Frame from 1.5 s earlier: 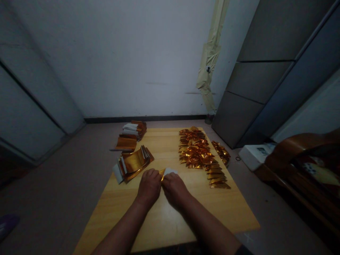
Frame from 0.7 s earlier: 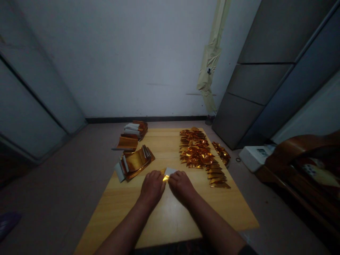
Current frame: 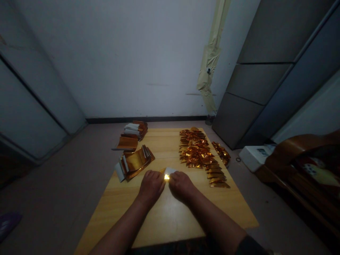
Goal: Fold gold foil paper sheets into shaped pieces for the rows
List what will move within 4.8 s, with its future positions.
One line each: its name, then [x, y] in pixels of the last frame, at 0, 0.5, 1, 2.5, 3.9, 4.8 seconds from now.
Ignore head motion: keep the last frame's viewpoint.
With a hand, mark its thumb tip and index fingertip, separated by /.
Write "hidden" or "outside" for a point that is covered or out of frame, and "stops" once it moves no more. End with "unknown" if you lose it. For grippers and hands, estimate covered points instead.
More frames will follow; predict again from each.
left hand: [164, 180]/[163, 180] [163, 178]/[163, 179] [162, 178]/[164, 178] [162, 188]/[168, 184] [166, 190]/[170, 183] [162, 180]/[167, 171]
right hand: [172, 182]/[170, 184] [169, 181]/[168, 180] [172, 180]/[171, 182] [173, 176]/[174, 179] [177, 177]/[173, 176] [171, 190]/[169, 191]

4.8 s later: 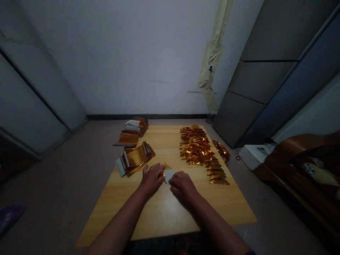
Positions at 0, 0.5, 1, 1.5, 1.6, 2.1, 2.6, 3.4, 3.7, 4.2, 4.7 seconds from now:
left hand: [162, 177]/[167, 168] [161, 177]/[166, 169] [162, 180]/[166, 171] [163, 181]/[165, 177] [163, 181]/[164, 178] [163, 181]/[166, 176] [165, 180]/[164, 178] [163, 180]/[162, 180] [163, 180]/[161, 180] [159, 181]/[165, 180] [159, 184]/[166, 180]
right hand: [171, 187]/[169, 187] [171, 182]/[170, 183] [171, 179]/[168, 182] [168, 177]/[167, 179] [169, 177]/[168, 179] [168, 177]/[167, 178] [170, 176]/[167, 176] [173, 174]/[163, 170] [173, 171]/[166, 166] [169, 175]/[168, 176] [170, 175]/[171, 178]

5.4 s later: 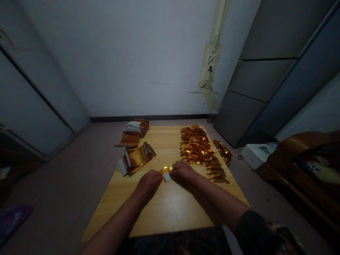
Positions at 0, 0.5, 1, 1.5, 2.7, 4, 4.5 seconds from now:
left hand: [162, 178]/[164, 180] [163, 180]/[164, 179] [161, 179]/[162, 179] [159, 178]/[161, 180] [158, 173]/[160, 172] [160, 179]/[163, 177] [157, 184]/[166, 177]
right hand: [171, 176]/[173, 176] [171, 174]/[173, 176] [171, 173]/[170, 174] [170, 170]/[171, 173] [173, 169]/[170, 171] [173, 169]/[171, 170] [170, 171]/[168, 171]

